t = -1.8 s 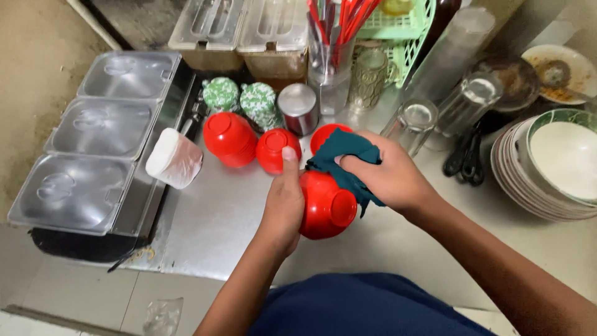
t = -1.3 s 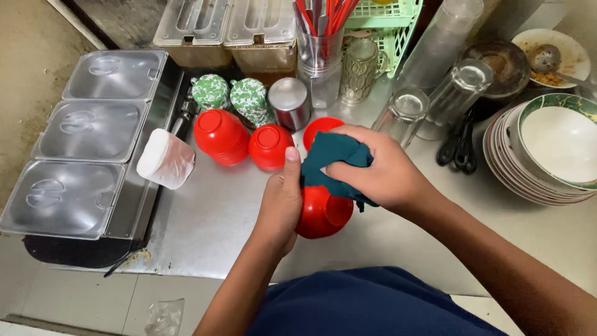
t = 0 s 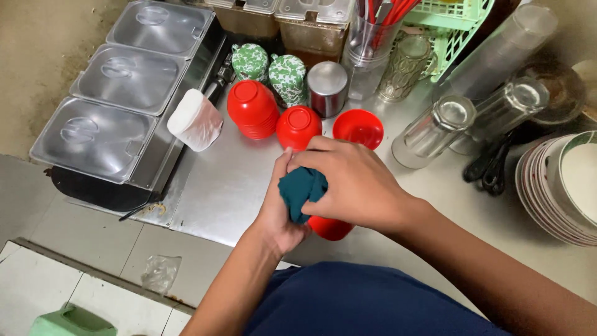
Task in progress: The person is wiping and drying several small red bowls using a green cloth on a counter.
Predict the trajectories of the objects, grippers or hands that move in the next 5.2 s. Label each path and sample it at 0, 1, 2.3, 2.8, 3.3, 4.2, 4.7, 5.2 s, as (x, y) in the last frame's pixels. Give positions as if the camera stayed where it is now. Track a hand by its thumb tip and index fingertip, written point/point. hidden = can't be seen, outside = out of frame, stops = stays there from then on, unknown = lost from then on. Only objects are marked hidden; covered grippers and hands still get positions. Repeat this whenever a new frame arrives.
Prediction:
dark green cloth: (302, 191) (349, 157) (328, 149) (348, 188) (381, 188) (381, 210) stops
small red bowl: (328, 217) (306, 174) (333, 192) (327, 194) (317, 175) (306, 118) (310, 117) (303, 124)
left hand: (286, 151)/(326, 159) (267, 145)/(305, 145) (305, 155)/(341, 165) (332, 148)/(348, 165) (297, 144)/(314, 150) (282, 120)/(295, 127) (300, 118)/(300, 123) (304, 139)/(293, 139)
right hand: (306, 206)/(295, 174) (336, 146)/(337, 145) (325, 155)/(346, 133) (334, 184)/(337, 186) (391, 165)/(379, 179) (321, 117)/(332, 119) (318, 125)/(331, 119) (349, 155)/(356, 148)

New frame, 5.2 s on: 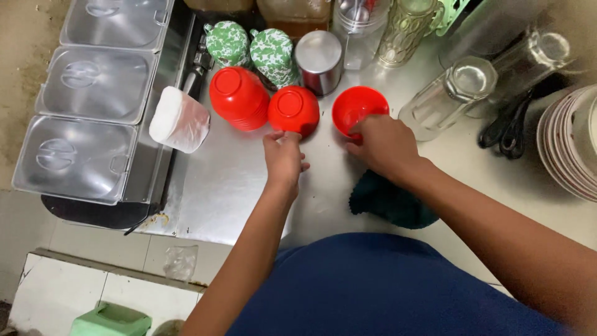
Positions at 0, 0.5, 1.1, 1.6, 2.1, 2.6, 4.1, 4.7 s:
dark green cloth: (390, 199) (390, 199) (390, 199) (415, 166) (346, 175) (346, 158) (357, 168) (355, 180)
small red bowl: (360, 111) (366, 111) (336, 153) (339, 155) (345, 153) (348, 149) (344, 152) (350, 168)
left hand: (296, 135)/(285, 133) (315, 146)/(310, 145) (305, 137)/(339, 129) (305, 138)/(342, 130) (313, 132)/(355, 141) (318, 128)/(359, 133) (302, 133)/(350, 130) (323, 138)/(360, 143)
right hand: (350, 149)/(356, 139) (368, 143)/(366, 139) (396, 197)/(416, 162) (405, 190)/(427, 157) (370, 187)/(364, 147) (350, 202)/(346, 156) (370, 156)/(380, 127) (357, 205)/(351, 165)

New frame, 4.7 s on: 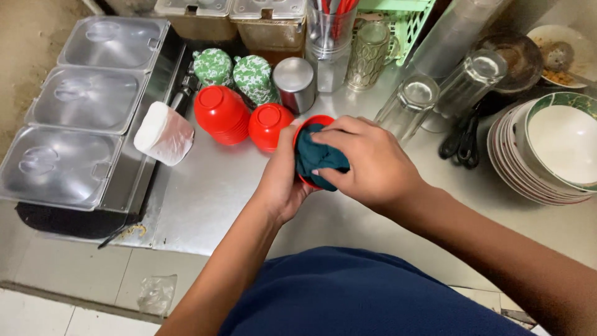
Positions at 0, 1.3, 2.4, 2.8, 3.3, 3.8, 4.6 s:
dark green cloth: (319, 156) (324, 150) (336, 150) (381, 97) (380, 104) (371, 111) (354, 140)
small red bowl: (317, 151) (317, 149) (324, 144) (310, 131) (300, 104) (296, 116) (313, 146)
left hand: (292, 122)/(325, 130) (298, 117)/(324, 125) (310, 116)/(325, 123) (276, 107)/(309, 101) (271, 99)/(282, 94) (291, 95)/(266, 85) (328, 167)/(329, 158)
right hand: (320, 174)/(314, 139) (337, 130)/(338, 138) (350, 112)/(325, 143) (398, 49)/(359, 64) (384, 81)/(354, 76) (378, 89)/(350, 90) (338, 133)/(353, 112)

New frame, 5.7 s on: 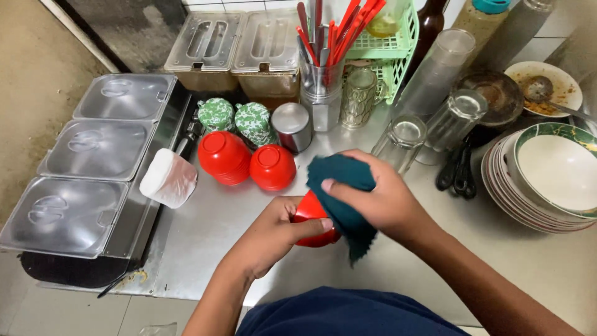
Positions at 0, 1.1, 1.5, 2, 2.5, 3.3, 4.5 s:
dark green cloth: (345, 196) (358, 180) (304, 196) (347, 182) (347, 196) (338, 197) (319, 170)
small red bowl: (315, 219) (311, 194) (302, 170) (304, 188) (309, 189) (296, 160) (302, 161)
left hand: (328, 226)/(333, 222) (302, 192)/(316, 175) (280, 149)/(307, 152) (283, 164)/(306, 160) (291, 165)/(310, 164) (283, 161)/(301, 155) (312, 184)/(319, 171)
right hand: (326, 188)/(325, 168) (345, 164)/(336, 165) (310, 215)/(300, 184) (339, 157)/(330, 155) (338, 197)/(335, 180) (323, 188)/(321, 173) (321, 191)/(311, 162)

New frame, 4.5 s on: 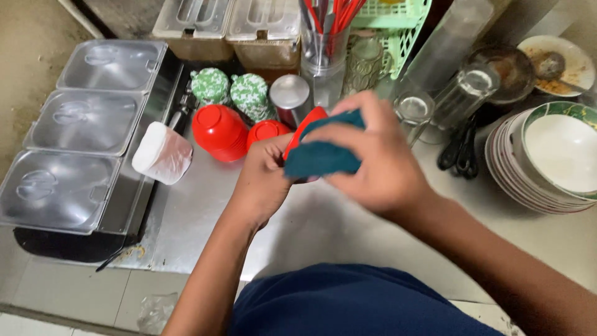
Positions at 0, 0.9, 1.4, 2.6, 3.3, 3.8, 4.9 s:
dark green cloth: (325, 149) (349, 149) (352, 172) (350, 180) (352, 177) (355, 174) (378, 159)
small red bowl: (306, 140) (297, 146) (303, 172) (307, 186) (309, 177) (305, 172) (319, 155)
left hand: (316, 164)/(323, 151) (323, 177)/(300, 119) (324, 183)/(315, 160) (317, 197)/(322, 167) (312, 181)/(320, 156) (310, 166)/(315, 148) (317, 159)/(313, 120)
right hand: (325, 172)/(316, 140) (345, 124)/(332, 123) (350, 152)/(339, 151) (338, 174)/(337, 153) (339, 175)/(334, 154) (342, 169)/(343, 149) (374, 128)/(352, 136)

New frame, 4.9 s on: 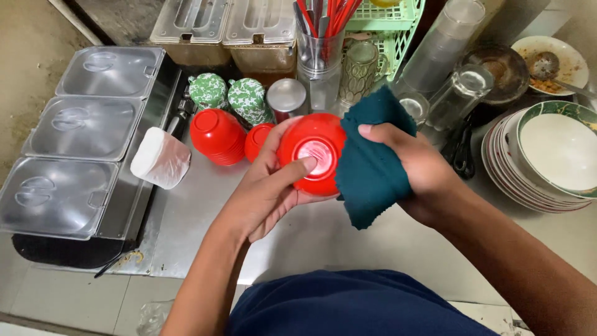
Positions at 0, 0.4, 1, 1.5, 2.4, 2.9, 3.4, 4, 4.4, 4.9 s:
dark green cloth: (373, 159) (380, 161) (351, 187) (355, 185) (357, 175) (340, 179) (361, 164) (353, 190) (354, 181) (350, 180)
small red bowl: (313, 155) (325, 172) (312, 194) (310, 188) (304, 171) (302, 162) (311, 157) (305, 190) (303, 175) (305, 169)
left hand: (311, 160)/(307, 120) (318, 177)/(317, 163) (322, 210)/(316, 185) (315, 196)/(315, 173) (301, 167)/(309, 143) (289, 151)/(297, 139) (301, 157)/(288, 136) (316, 201)/(318, 172) (298, 170)/(304, 151) (299, 160)/(305, 145)
right hand: (368, 128)/(347, 136) (376, 130)/(360, 130) (338, 174)/(339, 171) (337, 172)/(337, 163) (339, 163)/(331, 147) (325, 164)/(327, 144) (359, 137)/(344, 135) (335, 176)/(328, 166) (340, 165)/(336, 159) (338, 165)/(336, 155)

